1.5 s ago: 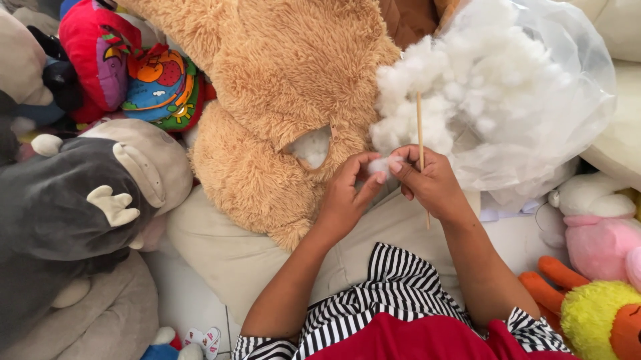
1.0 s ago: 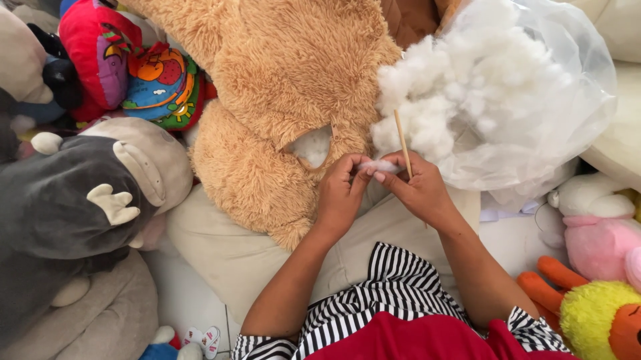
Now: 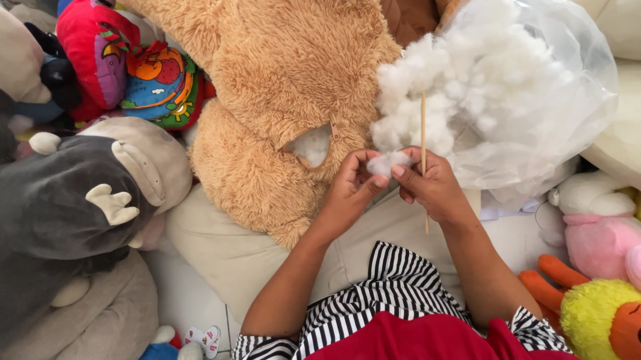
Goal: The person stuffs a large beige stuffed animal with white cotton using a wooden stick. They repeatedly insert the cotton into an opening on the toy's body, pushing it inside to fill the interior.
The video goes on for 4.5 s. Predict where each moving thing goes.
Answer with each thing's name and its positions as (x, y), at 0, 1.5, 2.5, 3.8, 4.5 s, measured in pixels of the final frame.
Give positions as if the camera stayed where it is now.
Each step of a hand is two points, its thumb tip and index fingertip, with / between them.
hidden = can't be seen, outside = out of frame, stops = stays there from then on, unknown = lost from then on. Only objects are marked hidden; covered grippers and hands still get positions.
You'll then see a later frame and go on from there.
thin wooden stick: (424, 163) (474, 138) (502, 124) (359, 175) (386, 166)
small white cotton tuft: (387, 163) (365, 163) hidden (330, 165) (349, 177)
left hand: (386, 177)/(377, 156) (364, 162)/(365, 155) (429, 113)/(423, 109) (323, 163)/(334, 158) (345, 173)/(351, 178)
right hand: (394, 167)/(395, 163) (440, 137)/(442, 127) (461, 117)/(460, 116) (340, 174)/(340, 161) (354, 176)/(352, 161)

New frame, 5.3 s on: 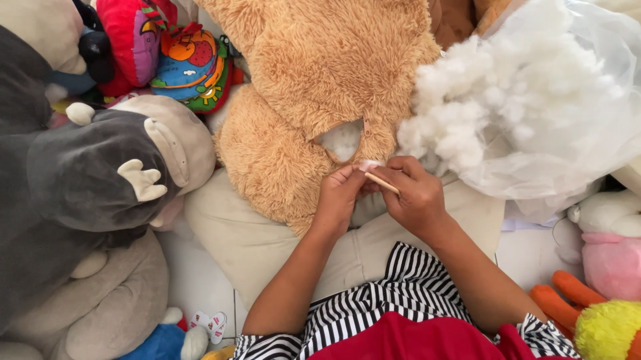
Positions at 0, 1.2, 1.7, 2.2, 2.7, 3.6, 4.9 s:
thin wooden stick: (389, 187) (388, 184) (374, 187) (434, 170) (414, 172) (406, 157) (382, 168)
small white cotton tuft: (368, 166) (366, 165) (358, 159) (351, 144) hidden hidden hidden
left hand: (366, 165)/(376, 168) (367, 171)/(373, 178) (359, 162)/(374, 171) (346, 146)/(346, 142) (340, 143)/(334, 147) (334, 149)/(331, 137) (332, 151)/(331, 134)
right hand: (378, 174)/(372, 172) (376, 168)/(371, 166) (369, 176)/(364, 166) (427, 159)/(394, 169) (390, 164)/(387, 160) (380, 142)/(376, 141) (357, 155)/(354, 149)

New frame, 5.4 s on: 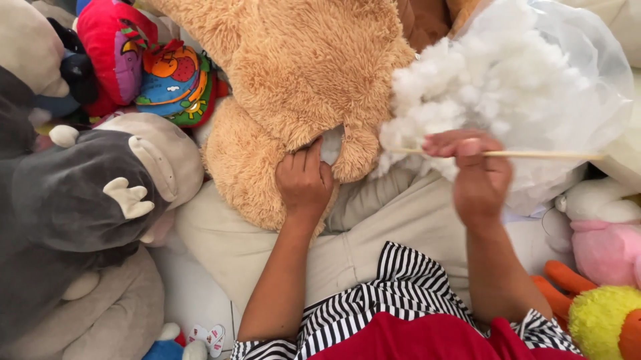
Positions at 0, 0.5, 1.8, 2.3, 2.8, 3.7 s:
thin wooden stick: (496, 154) (398, 169) (414, 166) (396, 162) (398, 152) (391, 172)
small white cotton tuft: hidden hidden (386, 169) (382, 166) (381, 165) (368, 175)
left hand: (317, 159)/(320, 140) (376, 181)/(374, 169) (387, 177)/(380, 162) (371, 174)/(375, 164) (370, 173)/(368, 160) (365, 176)/(361, 164)
right hand: (473, 143)/(440, 157) (398, 172)/(393, 170) (389, 176)/(391, 165) (386, 175)/(381, 153) (389, 158)/(389, 156) (371, 176)/(372, 171)

